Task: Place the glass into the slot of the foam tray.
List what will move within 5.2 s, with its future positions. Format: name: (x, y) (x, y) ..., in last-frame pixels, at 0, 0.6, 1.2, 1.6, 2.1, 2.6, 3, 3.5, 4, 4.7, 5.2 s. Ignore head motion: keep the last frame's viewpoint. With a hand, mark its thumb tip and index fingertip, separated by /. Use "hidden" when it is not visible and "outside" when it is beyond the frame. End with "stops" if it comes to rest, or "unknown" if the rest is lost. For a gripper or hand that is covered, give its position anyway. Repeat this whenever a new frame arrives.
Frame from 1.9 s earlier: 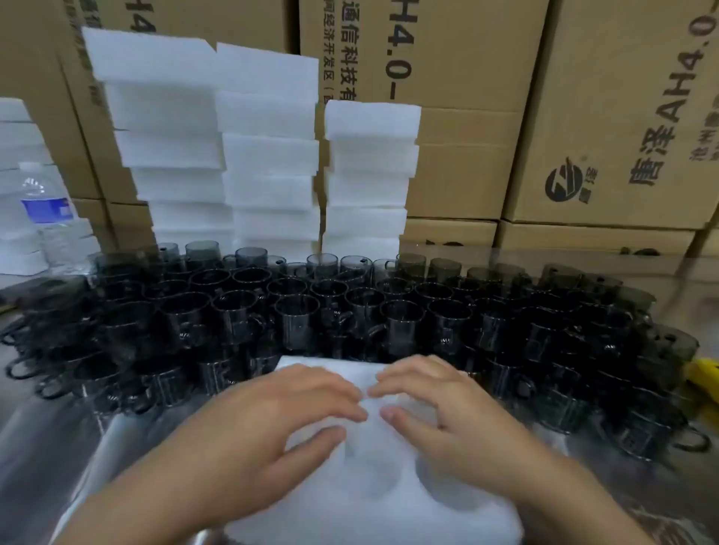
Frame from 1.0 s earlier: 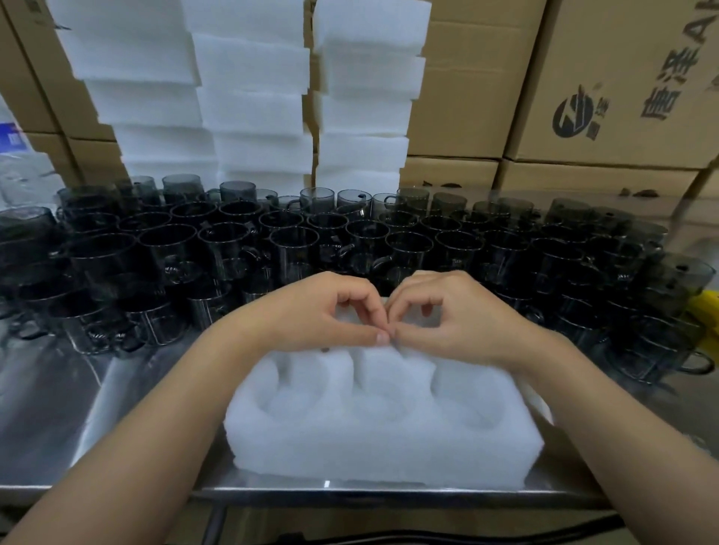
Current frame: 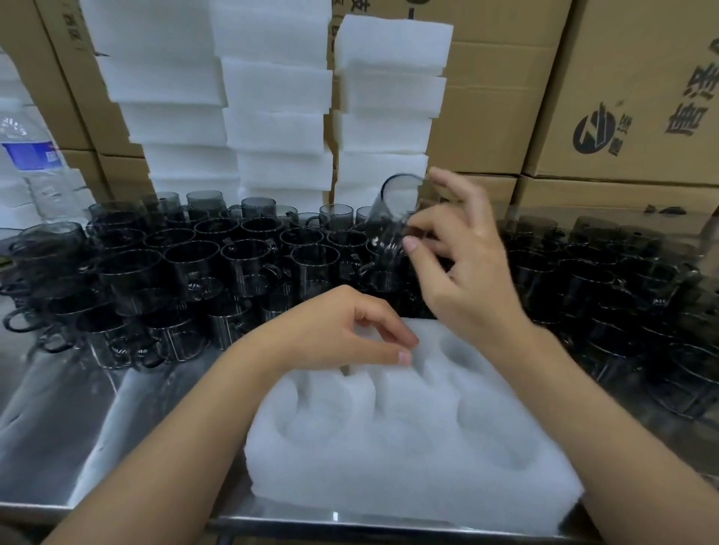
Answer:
smoky glass mug: (399, 216) (419, 238) (405, 243) (405, 253) (405, 248) (362, 263) (326, 320) (330, 331) (327, 333) (331, 335) (334, 338)
left hand: (417, 357)/(428, 342) (384, 254)/(399, 253) (380, 276)/(380, 234) (367, 278)/(374, 235) (378, 269)/(389, 234) (339, 317)/(349, 275) (331, 380)/(323, 284) (333, 373)/(325, 280) (313, 341)/(321, 300) (336, 329)/(358, 307) (348, 347)/(360, 306)
right hand: (411, 238)/(406, 235) (395, 270)/(437, 207) (397, 283)/(427, 220) (386, 298)/(432, 239) (402, 261)/(423, 205) (363, 266)/(364, 197) (322, 327)/(314, 264) (320, 343)/(311, 284) (326, 332)/(328, 296) (329, 346)/(330, 307) (372, 276)/(363, 281)

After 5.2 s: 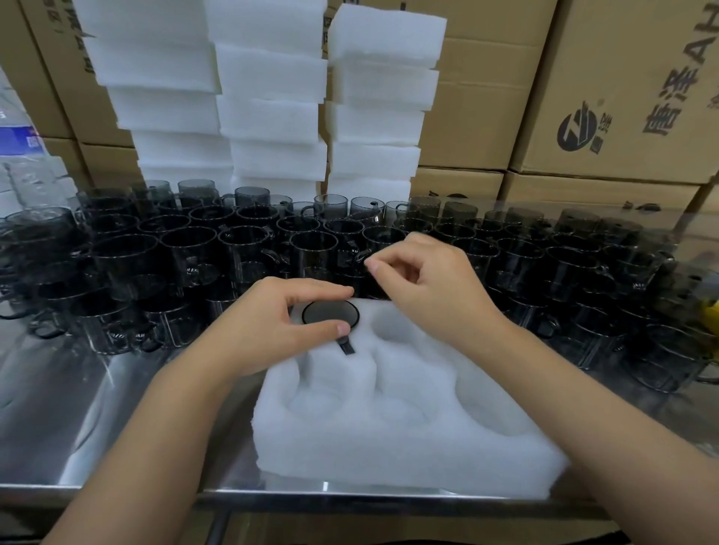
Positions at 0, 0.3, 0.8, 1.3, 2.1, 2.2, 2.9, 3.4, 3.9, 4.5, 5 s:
smoky glass mug: (382, 246) (385, 250) (410, 233) (418, 239) (424, 238) (421, 247) (414, 290) (404, 307) (402, 315) (399, 324) (399, 323)
left hand: (348, 329)/(360, 289) (347, 327)/(358, 292) (348, 326)/(360, 289) (388, 246)/(387, 234) (381, 249)/(374, 255) (392, 263)/(378, 264) (372, 262)/(383, 253) (400, 276)/(400, 291) (395, 301)/(401, 298) (400, 326)/(419, 303) (401, 326)/(416, 297)
right hand: (371, 260)/(362, 265) (385, 260)/(384, 231) (399, 260)/(406, 263) (388, 268)/(435, 208) (397, 267)/(441, 201) (401, 264)/(443, 200) (427, 292)/(430, 216) (409, 313)/(404, 236) (413, 275)/(406, 257) (399, 311)/(392, 303) (412, 281)/(408, 259)

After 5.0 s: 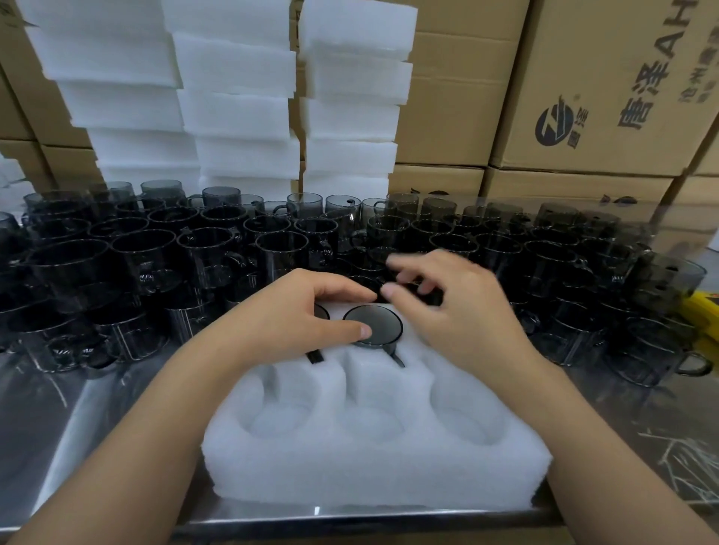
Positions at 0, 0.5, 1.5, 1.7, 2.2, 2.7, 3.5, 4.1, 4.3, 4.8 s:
smoky glass mug: (453, 247) (455, 258) (417, 234) (414, 233) (424, 242) (430, 246) (453, 277) (448, 318) (447, 322) (440, 326)
left hand: (374, 329)/(389, 298) (371, 330)/(382, 304) (406, 212)/(410, 241) (379, 222)/(399, 237) (384, 274)/(401, 237) (384, 271)/(404, 249) (402, 292)/(410, 247) (404, 319)/(421, 279) (406, 319)/(421, 281) (401, 313)/(414, 293)
right hand: (385, 281)/(381, 258) (463, 261)/(453, 240) (422, 254)/(420, 249) (419, 255)/(421, 235) (409, 268)/(464, 196) (407, 273)/(452, 207) (462, 278)/(441, 225) (453, 342)/(419, 288) (447, 347)/(414, 296) (423, 319)/(404, 286)

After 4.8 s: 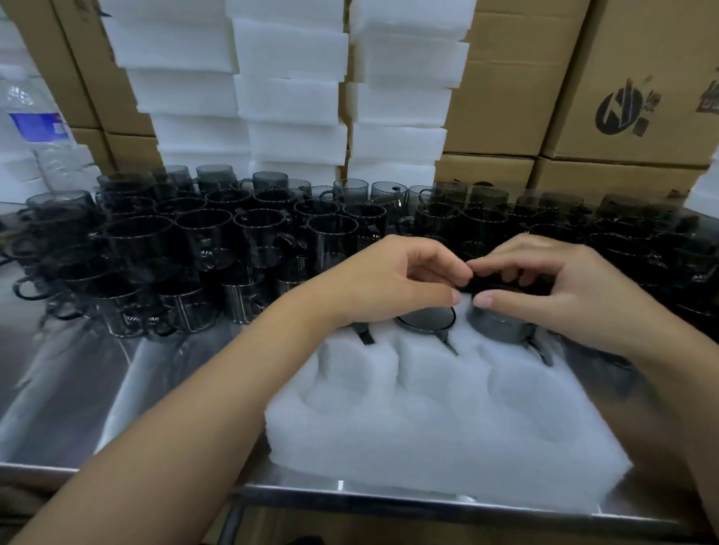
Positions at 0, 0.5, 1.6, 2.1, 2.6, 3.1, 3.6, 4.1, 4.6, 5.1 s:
smoky glass mug: (333, 239) (333, 239) (386, 171) (428, 189) (419, 207) (426, 208) (426, 189) (375, 240) (330, 353) (334, 360)
left hand: (454, 301)/(469, 281) (452, 295)/(468, 285) (422, 268)/(449, 266) (356, 171)/(385, 190) (385, 179)/(396, 193) (393, 179)/(404, 202) (422, 221)/(399, 187) (342, 374)/(318, 244) (361, 424)/(317, 266) (329, 377)/(296, 265)
right hand: (482, 307)/(460, 272) (496, 339)/(465, 310) (388, 190)/(393, 188) (420, 219)/(422, 211) (401, 245)/(427, 164) (414, 246)/(427, 158) (431, 191)/(434, 181) (387, 283)/(363, 203) (332, 389)/(270, 287) (320, 398)/(272, 314)

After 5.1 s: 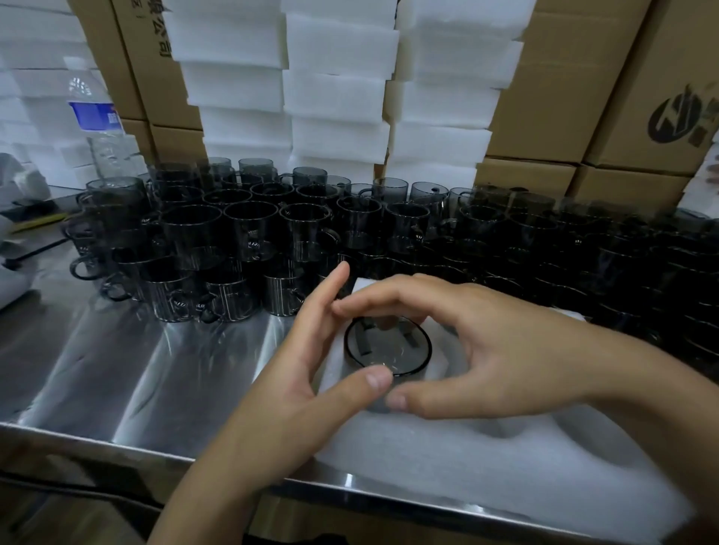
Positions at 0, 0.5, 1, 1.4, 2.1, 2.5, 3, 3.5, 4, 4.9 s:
smoky glass mug: (481, 227) (481, 227) (481, 227) (481, 227) (489, 217) (487, 199) (475, 232) (477, 253) (483, 267) (546, 378)
left hand: (382, 376)/(349, 261) (374, 372)/(353, 264) (374, 384)/(402, 295) (397, 346)/(425, 288) (394, 345)/(429, 305) (387, 344)/(425, 305) (400, 321)/(427, 299) (442, 292)/(425, 200) (459, 302)/(441, 207) (431, 288)/(444, 259)
right hand: (374, 397)/(326, 308) (388, 410)/(339, 327) (382, 405)/(341, 331) (441, 228)/(418, 270) (486, 228)/(494, 205) (487, 210)/(490, 199) (456, 266)/(473, 230) (441, 289)/(461, 205) (435, 322)/(458, 193) (523, 413)/(495, 321)

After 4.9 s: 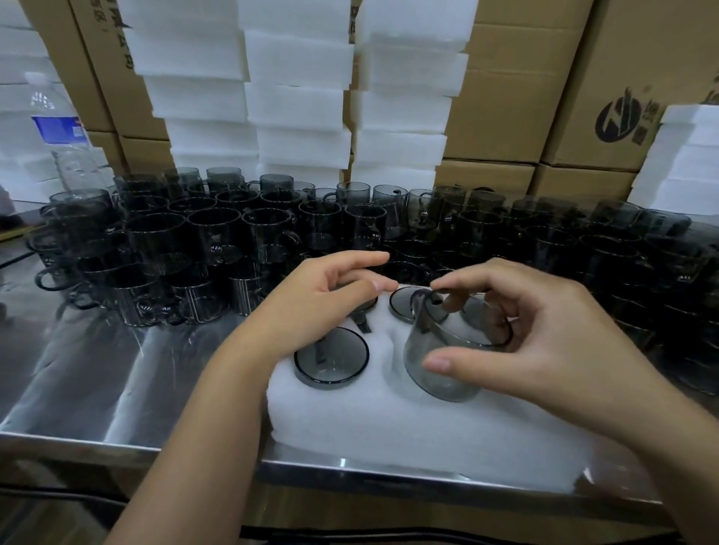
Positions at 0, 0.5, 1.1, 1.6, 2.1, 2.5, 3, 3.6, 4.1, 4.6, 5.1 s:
smoky glass mug: (453, 346) (429, 344) (425, 351) (421, 368) (413, 379) (421, 370) stops
smoky glass mug: (477, 231) (477, 231) (477, 231) (477, 231) (477, 231) (477, 231) (474, 233) (446, 226) (443, 243) (429, 249) (446, 241)
left hand: (380, 282)/(393, 255) (389, 280)/(397, 255) (382, 283)/(396, 256) (357, 268)/(380, 233) (376, 267)/(391, 243) (476, 351)/(406, 242) (459, 362)/(417, 273) (457, 341)/(415, 273) (434, 251)/(399, 217) (401, 258)/(403, 224) (433, 295)/(396, 216)
right hand: (432, 376)/(420, 303) (389, 395)/(393, 318) (397, 405)/(394, 326) (371, 304)/(374, 267) (359, 333)/(348, 276) (441, 273)/(410, 248) (477, 234)/(485, 217) (431, 245)/(435, 244) (417, 271)/(447, 210) (401, 288)/(440, 204) (424, 271)/(442, 203)

